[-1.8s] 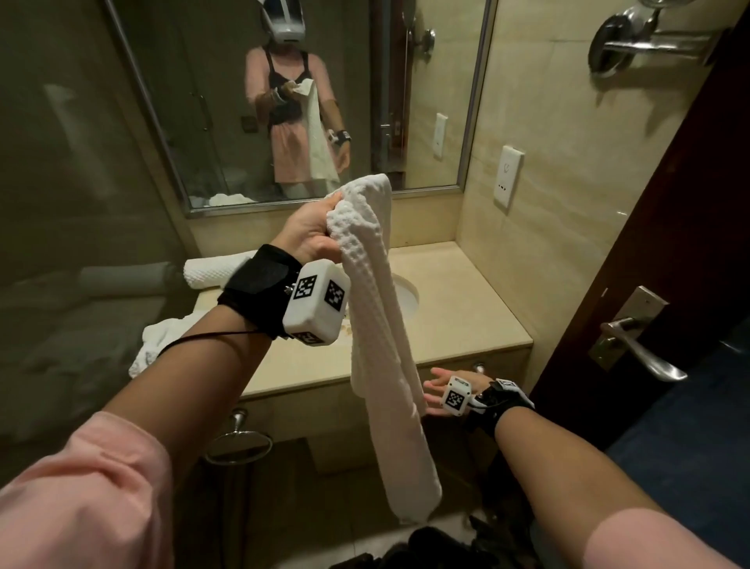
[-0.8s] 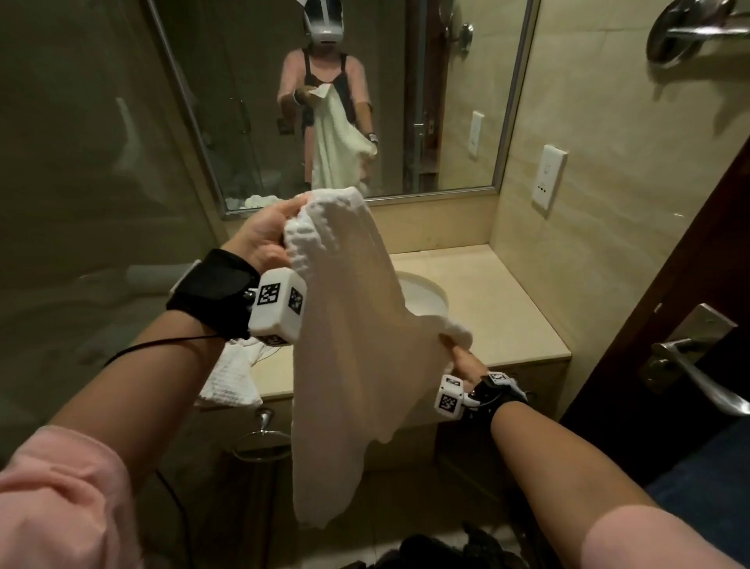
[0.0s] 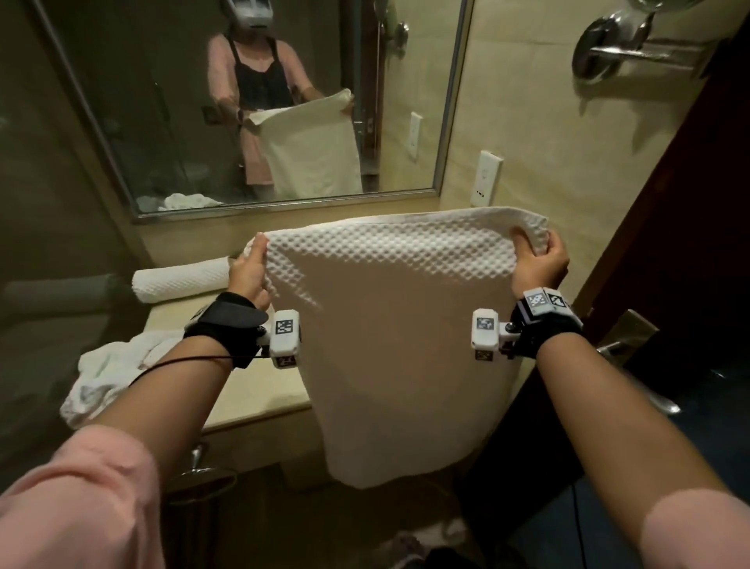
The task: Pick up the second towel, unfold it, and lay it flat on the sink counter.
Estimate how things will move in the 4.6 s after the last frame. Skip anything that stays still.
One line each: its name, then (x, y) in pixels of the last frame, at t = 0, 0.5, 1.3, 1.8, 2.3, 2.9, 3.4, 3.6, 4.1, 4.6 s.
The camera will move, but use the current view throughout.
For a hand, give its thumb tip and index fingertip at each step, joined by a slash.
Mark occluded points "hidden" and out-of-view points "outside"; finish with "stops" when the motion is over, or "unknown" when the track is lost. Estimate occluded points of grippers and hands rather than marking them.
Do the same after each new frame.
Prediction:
white textured towel: (398, 334) (390, 288) (386, 304) (386, 320) (386, 326) (386, 334) (391, 339) stops
left hand: (264, 232)/(274, 242) (284, 205)/(287, 205) (290, 233)/(290, 246) (295, 259)/(291, 270) (296, 268)/(291, 264) (313, 269)/(303, 272) (321, 276)/(307, 277) (321, 280)/(309, 288) (309, 356)/(305, 363) (326, 387)/(312, 394)
right hand: (517, 226)/(526, 235) (462, 191)/(468, 197) (417, 216)/(423, 220) (422, 241)/(426, 242) (418, 251)/(426, 247) (421, 262)/(425, 258) (439, 285)/(443, 285) (448, 293)/(447, 293) (476, 336)/(488, 336) (493, 370)/(500, 369)

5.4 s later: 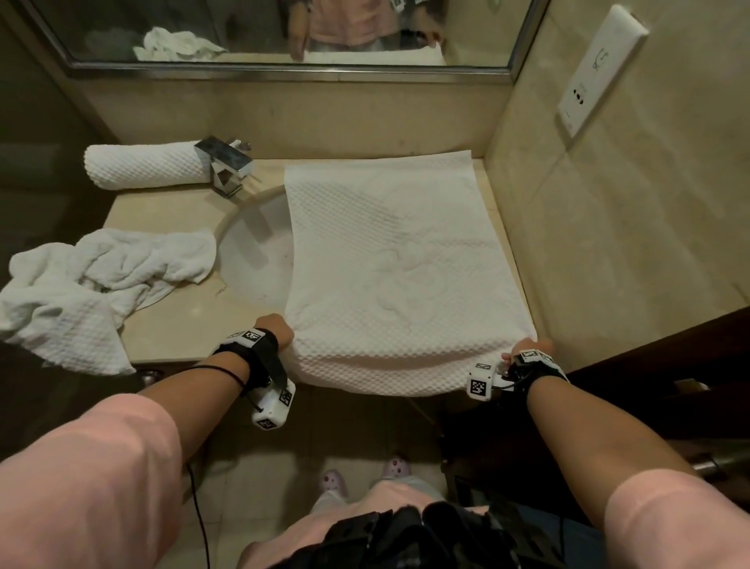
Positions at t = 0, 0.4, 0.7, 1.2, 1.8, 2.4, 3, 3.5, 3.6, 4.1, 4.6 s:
white textured towel: (401, 282) (401, 281) (399, 281) (403, 282) (402, 282) (399, 272) (399, 272) (398, 269) (396, 266) (411, 262) (418, 269)
left hand: (283, 334)/(280, 342) (284, 342)/(277, 346) (281, 342)/(278, 344) (283, 344)/(288, 340) (290, 346)/(289, 350) (254, 299)/(261, 299) (260, 253)/(259, 255) (286, 263)/(290, 265) (295, 259)/(300, 264) (338, 228)/(335, 236) (344, 184)/(345, 172)

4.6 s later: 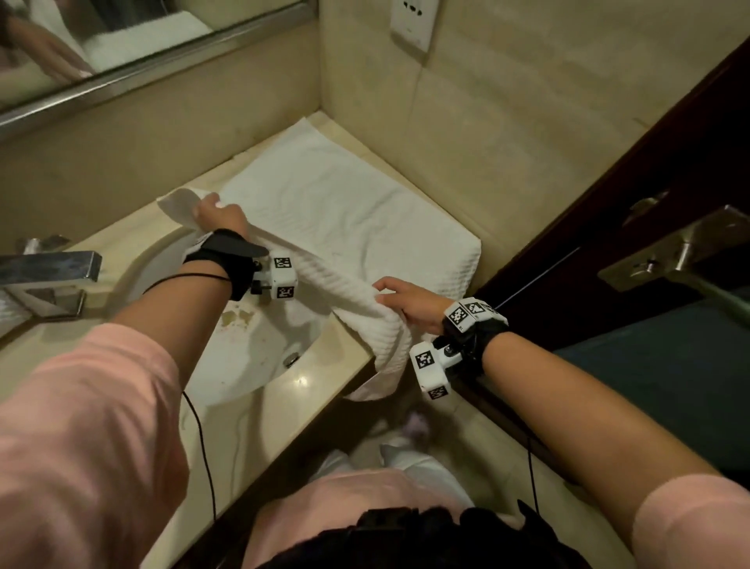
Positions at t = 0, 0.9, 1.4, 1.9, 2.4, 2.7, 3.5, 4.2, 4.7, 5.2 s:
white textured towel: (346, 246) (372, 231) (363, 238) (360, 244) (364, 241) (361, 239) (364, 241) (362, 238) (362, 235) (346, 235)
left hand: (228, 211)/(214, 197) (315, 132)/(295, 117) (294, 161)/(296, 158) (241, 178)/(240, 172) (242, 175)/(226, 179) (242, 177)/(227, 180) (235, 177)/(227, 175) (246, 169)/(238, 177) (236, 181)/(235, 185) (207, 173)/(203, 181)
right hand: (375, 300)/(370, 297) (453, 190)/(448, 192) (409, 195)/(417, 182) (350, 158)/(359, 149) (310, 121)/(315, 123) (309, 122)/(309, 126) (311, 130)/(318, 132) (309, 129)/(314, 129) (311, 130)/(310, 124) (290, 119)/(289, 117)

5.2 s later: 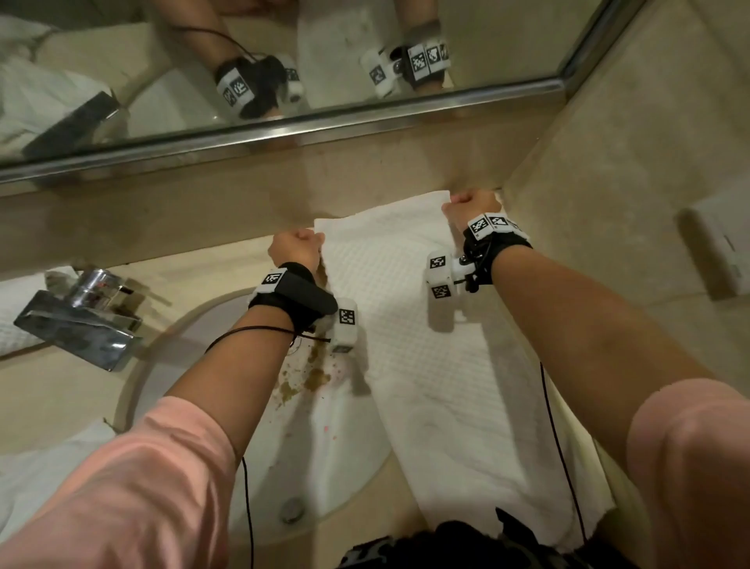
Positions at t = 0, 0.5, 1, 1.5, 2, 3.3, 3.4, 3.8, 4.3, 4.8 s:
white textured towel: (439, 364) (436, 378) (436, 378) (440, 385) (437, 379) (439, 386) (442, 388) (446, 389) (439, 390) (432, 393)
left hand: (319, 233)/(312, 236) (334, 282)/(323, 292) (364, 384)/(374, 387) (386, 412)/(378, 413) (392, 402)/(382, 427) (409, 504)/(372, 461) (410, 518)/(361, 457) (432, 559)/(424, 564) outside/(390, 544) (383, 541)/outside
right hand: (450, 205)/(450, 198) (500, 296)/(496, 297) (534, 388)/(538, 384) (549, 408)/(559, 429) (551, 413)/(559, 421) (582, 528)/(595, 513) (579, 528)/(591, 508) (566, 527)/(581, 523) (575, 540)/(560, 523) (549, 534)/(546, 545)

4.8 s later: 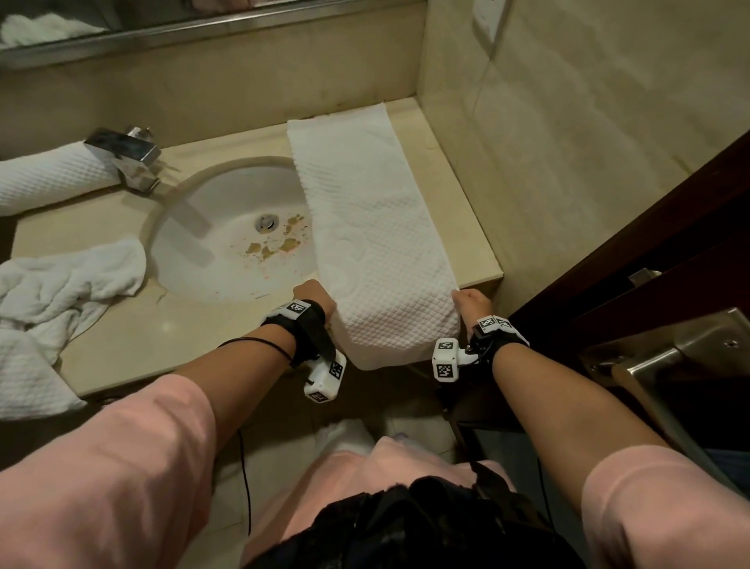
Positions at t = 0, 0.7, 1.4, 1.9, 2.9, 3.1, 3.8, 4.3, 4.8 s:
left hand: (327, 298)/(323, 304) (330, 310)/(320, 312) (309, 270)/(304, 278) (291, 203)/(292, 210) (300, 161)/(297, 174) (300, 163)/(297, 175) (299, 147)/(308, 130) (306, 152)/(309, 128) (332, 203)/(316, 191)
right hand: (453, 293)/(451, 300) (453, 320)/(449, 326) (436, 254)/(434, 243) (394, 195)/(396, 187) (374, 174)/(391, 158) (371, 163)/(388, 147) (362, 140)/(382, 123) (391, 145)/(385, 137) (456, 253)/(447, 246)

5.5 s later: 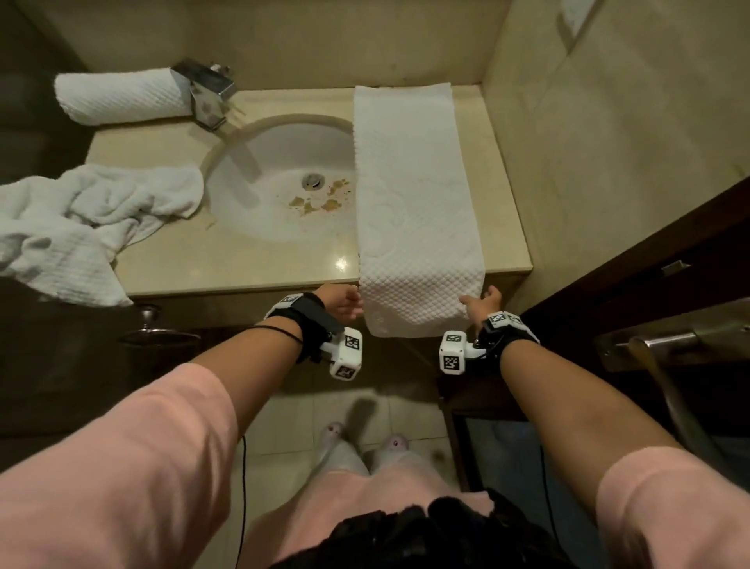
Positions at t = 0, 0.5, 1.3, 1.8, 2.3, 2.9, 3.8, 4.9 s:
white textured towel: (416, 211) (414, 212) (412, 216) (411, 222) (411, 230) stops
left hand: (357, 294)/(360, 299) (365, 293)/(365, 295) (384, 312)/(382, 309) (389, 300)/(390, 306) (388, 283)/(383, 308) (387, 332)/(382, 331) (380, 374)/(374, 379) (357, 350)/(350, 362)
right hand: (459, 297)/(491, 290) (478, 288)/(470, 282) (466, 313)/(472, 310) (458, 328)/(467, 327) (457, 317)/(453, 337) (464, 342)/(475, 355) (467, 358)/(469, 359) (470, 376)/(480, 383)

